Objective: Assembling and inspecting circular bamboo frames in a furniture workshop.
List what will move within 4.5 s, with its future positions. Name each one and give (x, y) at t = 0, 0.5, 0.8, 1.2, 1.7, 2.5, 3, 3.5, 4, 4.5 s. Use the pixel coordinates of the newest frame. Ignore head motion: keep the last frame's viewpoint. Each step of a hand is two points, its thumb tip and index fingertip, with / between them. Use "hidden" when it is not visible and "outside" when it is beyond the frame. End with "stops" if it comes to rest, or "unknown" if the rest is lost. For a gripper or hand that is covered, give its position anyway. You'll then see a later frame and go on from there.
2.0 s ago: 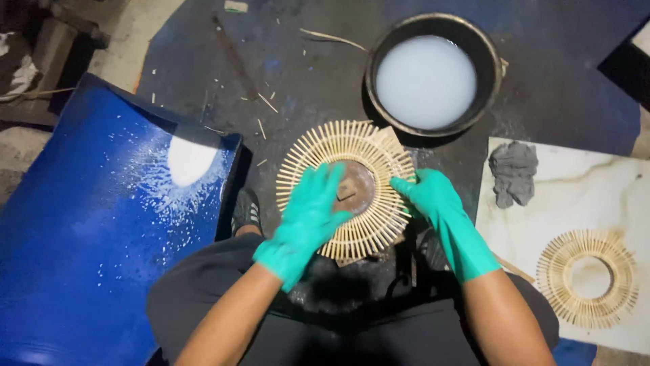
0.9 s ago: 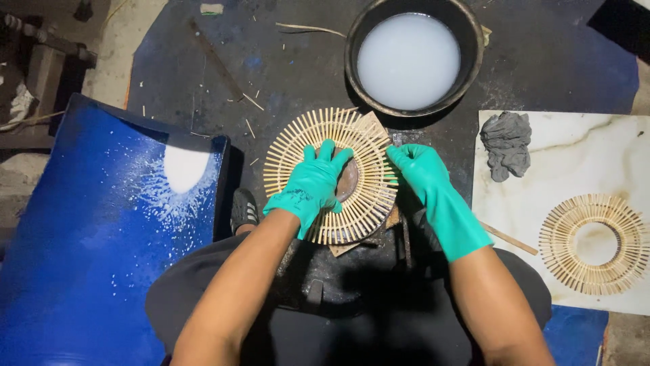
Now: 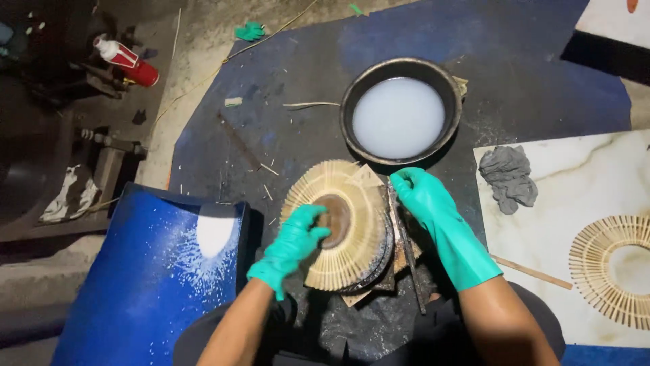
spoked bamboo ring frame with wooden center disc: (333, 224) (335, 224) (349, 238) (355, 247) (363, 259) (363, 264) (356, 253) (355, 262) (354, 268) (353, 252)
left hand: (326, 234)/(323, 215) (247, 223)/(282, 210) (280, 226)/(298, 222) (304, 237)/(302, 243) (360, 208)/(359, 208) (362, 205)/(361, 201) (275, 220)/(277, 219) (334, 221)/(330, 219) (331, 224)/(330, 222) (346, 229)/(329, 202)
right hand: (393, 178)/(401, 176) (397, 183)/(384, 190) (398, 203)/(397, 215) (401, 212)/(413, 214) (367, 212)/(384, 215) (376, 197)/(385, 199) (406, 162)/(420, 168) (340, 217)/(353, 214) (349, 214)/(362, 212) (363, 210)/(386, 206)

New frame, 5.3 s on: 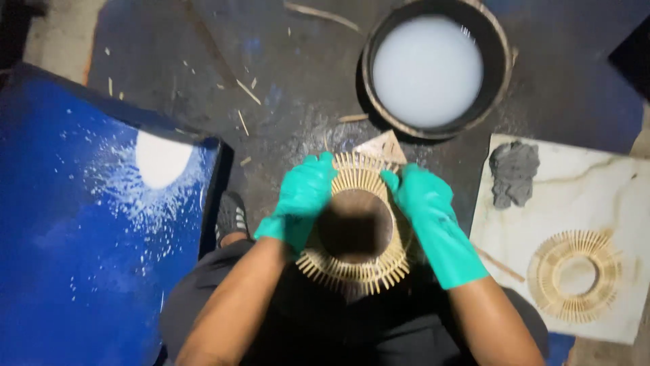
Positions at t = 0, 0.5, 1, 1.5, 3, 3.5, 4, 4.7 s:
spoked bamboo ring frame with wooden center disc: (354, 224) (353, 223) (353, 225) (354, 220) (375, 213) (365, 199) (359, 207) (359, 215)
left hand: (334, 172)/(325, 166) (348, 211)/(331, 159) (349, 220)/(331, 164) (342, 223)/(329, 167) (327, 181)/(318, 160) (309, 174)/(300, 156) (348, 212)/(333, 151) (344, 211)/(320, 159)
right hand: (383, 176)/(400, 179) (398, 168)/(412, 177) (382, 166)/(403, 170) (382, 177)/(399, 184) (505, 135)/(497, 163) (516, 126)/(503, 155) (385, 165)/(406, 171) (421, 163)/(434, 175)

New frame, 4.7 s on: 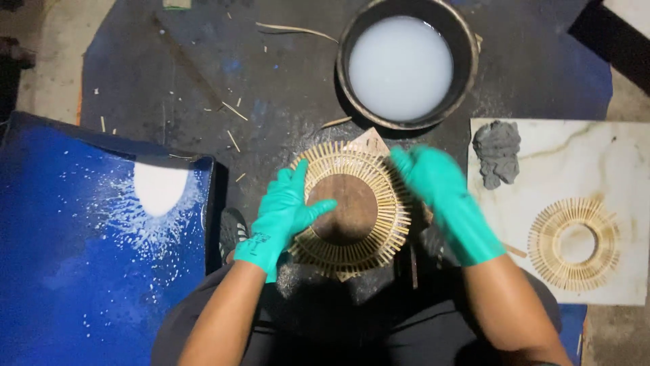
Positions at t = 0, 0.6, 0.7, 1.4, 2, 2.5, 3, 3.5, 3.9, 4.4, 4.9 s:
spoked bamboo ring frame with wooden center disc: (344, 208) (343, 203) (344, 207) (343, 209) (357, 214) (354, 233) (351, 221) (359, 212) (358, 214) (352, 207) (353, 201)
left hand: (330, 207)/(300, 161) (330, 210)/(297, 163) (327, 213)/(295, 168) (329, 208)/(304, 161) (294, 194)/(291, 183) (339, 180)/(329, 171) (344, 166)/(336, 163) (293, 178)/(299, 178) (314, 200)/(302, 175) (328, 220)/(305, 174) (333, 222)/(300, 176)
right hand: (395, 149)/(411, 158) (363, 148)/(385, 150) (378, 140)/(395, 144) (345, 159)/(368, 159) (445, 112)/(456, 134) (356, 179)/(376, 178) (357, 162)/(376, 163) (418, 147)/(434, 170) (388, 175)/(407, 181) (380, 161)/(396, 162) (388, 171)/(411, 172)

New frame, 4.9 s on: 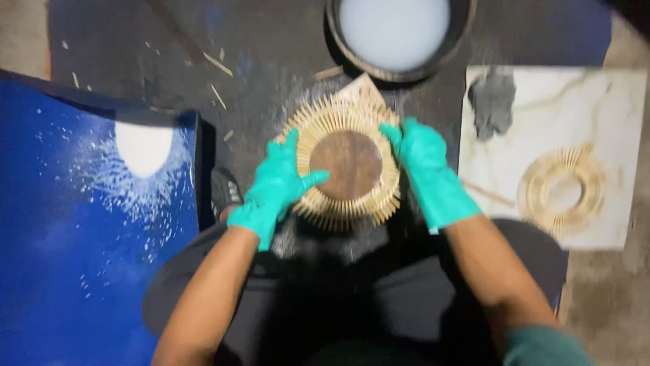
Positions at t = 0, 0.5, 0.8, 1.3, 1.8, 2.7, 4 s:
spoked bamboo ring frame with wooden center disc: (344, 165) (354, 163) (353, 157) (342, 161) (342, 161) (339, 170) (323, 156)
long dark metal bar: (408, 196) (408, 196) (408, 196) (408, 196) (400, 173) (386, 131) (637, 274)
left hand: (325, 182)/(292, 133) (315, 163)/(286, 135) (314, 167)/(282, 135) (230, 157)/(222, 146) (225, 153)/(219, 146) (282, 183)/(302, 182) (341, 184)/(337, 146)
right hand: (383, 134)/(405, 136) (397, 156)/(412, 168) (405, 136)/(416, 150) (403, 182)/(428, 175) (393, 188)/(395, 193) (384, 173)/(388, 157) (643, 273)/(619, 223)

